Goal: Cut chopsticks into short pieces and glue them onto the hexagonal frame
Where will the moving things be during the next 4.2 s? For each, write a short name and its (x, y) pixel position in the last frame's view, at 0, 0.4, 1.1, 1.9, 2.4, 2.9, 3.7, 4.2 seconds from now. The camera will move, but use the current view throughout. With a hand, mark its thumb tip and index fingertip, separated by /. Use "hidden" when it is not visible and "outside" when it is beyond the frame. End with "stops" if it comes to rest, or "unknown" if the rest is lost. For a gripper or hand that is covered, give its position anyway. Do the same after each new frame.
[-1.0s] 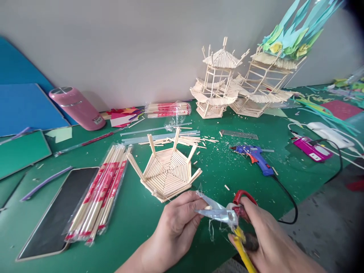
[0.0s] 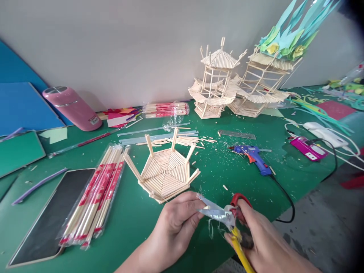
red and yellow handled scissors: (233, 221) (235, 218) (235, 218) (245, 176) (240, 182) stops
short chopstick piece: (206, 208) (206, 211) (204, 207) (204, 203) (204, 201) (190, 195) (180, 194) (178, 195)
left hand: (203, 212)/(220, 215) (204, 217)/(219, 226) (202, 213)/(219, 214) (200, 206)/(210, 206) (202, 212)/(210, 204) unknown
right hand: (235, 234)/(230, 213) (239, 228)/(236, 217) (242, 235)/(237, 219) (249, 185)/(253, 173) (208, 204)/(206, 206) (200, 199)/(200, 200) (192, 198)/(192, 201) (190, 196)/(190, 201)

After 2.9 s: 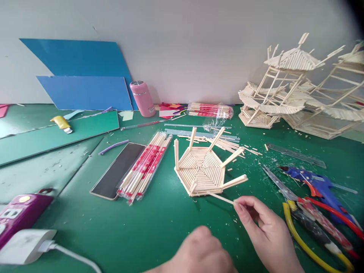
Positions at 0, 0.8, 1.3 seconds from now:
short chopstick piece: (223, 199) (213, 193) (212, 193)
right hand: (236, 207)/(234, 209) (226, 201)/(225, 205) (226, 199)/(224, 204)

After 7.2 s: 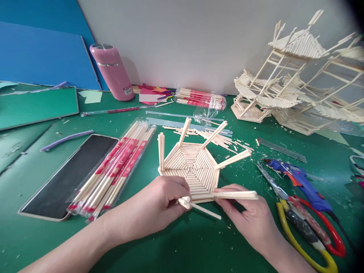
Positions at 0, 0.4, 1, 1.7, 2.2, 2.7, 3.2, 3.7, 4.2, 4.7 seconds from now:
short chopstick piece: (205, 211) (206, 210) (203, 211) (217, 242) (216, 269) (238, 230) (191, 205) (209, 197) (238, 150) (242, 139)
hexagonal chopstick frame: (189, 168) (190, 170) (191, 172) (196, 175) (196, 175) (196, 175) (193, 174) (203, 194) (228, 232) (232, 211)
left hand: (190, 203)/(195, 217) (190, 203)/(192, 216) (191, 207)/(192, 216) (213, 263)/outside (212, 247)/outside (188, 235)/(176, 266) (184, 204)/(188, 213) (200, 204)/(200, 224) (212, 209)/(195, 238) (214, 191)/(190, 214)
right hand: (220, 200)/(212, 196) (218, 200)/(214, 197) (216, 229)/(211, 210) (230, 257)/(219, 247) (222, 270)/outside (249, 242)/(233, 238) (187, 208)/(175, 201) (212, 200)/(196, 196) (257, 175)/(239, 179) unknown

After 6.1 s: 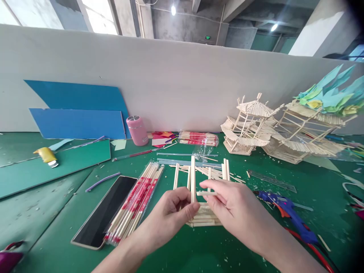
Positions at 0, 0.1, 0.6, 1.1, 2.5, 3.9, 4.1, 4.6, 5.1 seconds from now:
short chopstick piece: (207, 193) (200, 192) (245, 159) (223, 201) (314, 186) (201, 189) stops
hexagonal chopstick frame: (204, 212) (201, 212) (207, 207) (206, 207) (207, 202) (202, 204) stops
left hand: (204, 203)/(200, 214) (204, 202)/(202, 214) (204, 199)/(196, 214) (205, 200)/(195, 215) (199, 196)/(194, 209) (201, 189)/(196, 203) (196, 184)/(193, 200) (202, 186)/(195, 199) (199, 181)/(191, 200)
right hand: (209, 194)/(198, 189) (204, 193)/(196, 194) (233, 167)/(234, 180) (231, 191)/(228, 203) (301, 192)/(307, 185) (210, 187)/(204, 190) (211, 188)/(204, 190) (211, 187)/(204, 193) (211, 189)/(207, 199)

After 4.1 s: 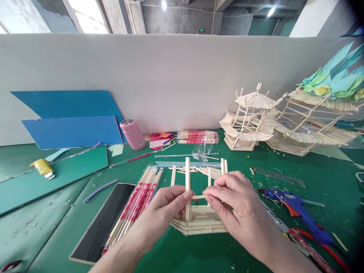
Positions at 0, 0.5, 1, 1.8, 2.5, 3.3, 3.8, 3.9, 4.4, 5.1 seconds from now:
short chopstick piece: (200, 197) (201, 197) (201, 200) (210, 197) (210, 198) (206, 200) (210, 200) (210, 201) (206, 205) (201, 233)
hexagonal chopstick frame: (199, 217) (199, 216) (199, 214) (205, 214) (205, 216) (206, 217) (206, 219) (206, 218) (200, 203) (194, 206)
left hand: (194, 192)/(191, 210) (201, 194)/(194, 209) (197, 188)/(189, 210) (201, 194)/(190, 211) (200, 193)/(191, 211) (201, 200)/(191, 212) (201, 199)/(194, 213) (200, 199)/(193, 212) (194, 208)/(193, 215) (188, 234)/(193, 240)
right hand: (211, 195)/(203, 198) (210, 195)/(204, 201) (211, 196)/(208, 208) (234, 186)/(228, 185) (223, 191)/(226, 204) (224, 195)/(226, 209) (228, 192)/(222, 203) (230, 190)/(221, 202) (222, 202)/(217, 206) (215, 250)/(208, 235)

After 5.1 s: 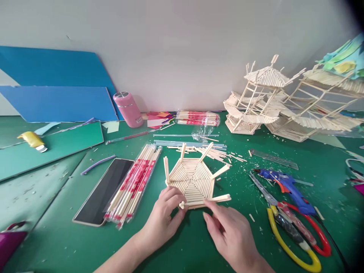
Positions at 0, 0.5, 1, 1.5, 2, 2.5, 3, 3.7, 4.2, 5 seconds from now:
short chopstick piece: (197, 203) (206, 217) (218, 229) (223, 229) (230, 219) (230, 218) (230, 220) (233, 228) (230, 221) (231, 220)
left hand: (185, 204)/(189, 209) (179, 222)/(180, 209) (226, 231)/(230, 243) (228, 227)/(231, 241) (232, 224)/(234, 239) (233, 219)/(234, 237) (232, 221)/(234, 240) (228, 230)/(232, 243) (229, 225)/(233, 242) (232, 222)/(236, 244)
right hand: (209, 217)/(203, 205) (211, 223)/(207, 222) (221, 249)/(228, 269) (236, 230)/(231, 223) (239, 222)/(228, 215) (237, 217)/(234, 229) (242, 215)/(234, 220) (237, 225)/(234, 236) (238, 218)/(236, 234) (237, 221)/(237, 229)

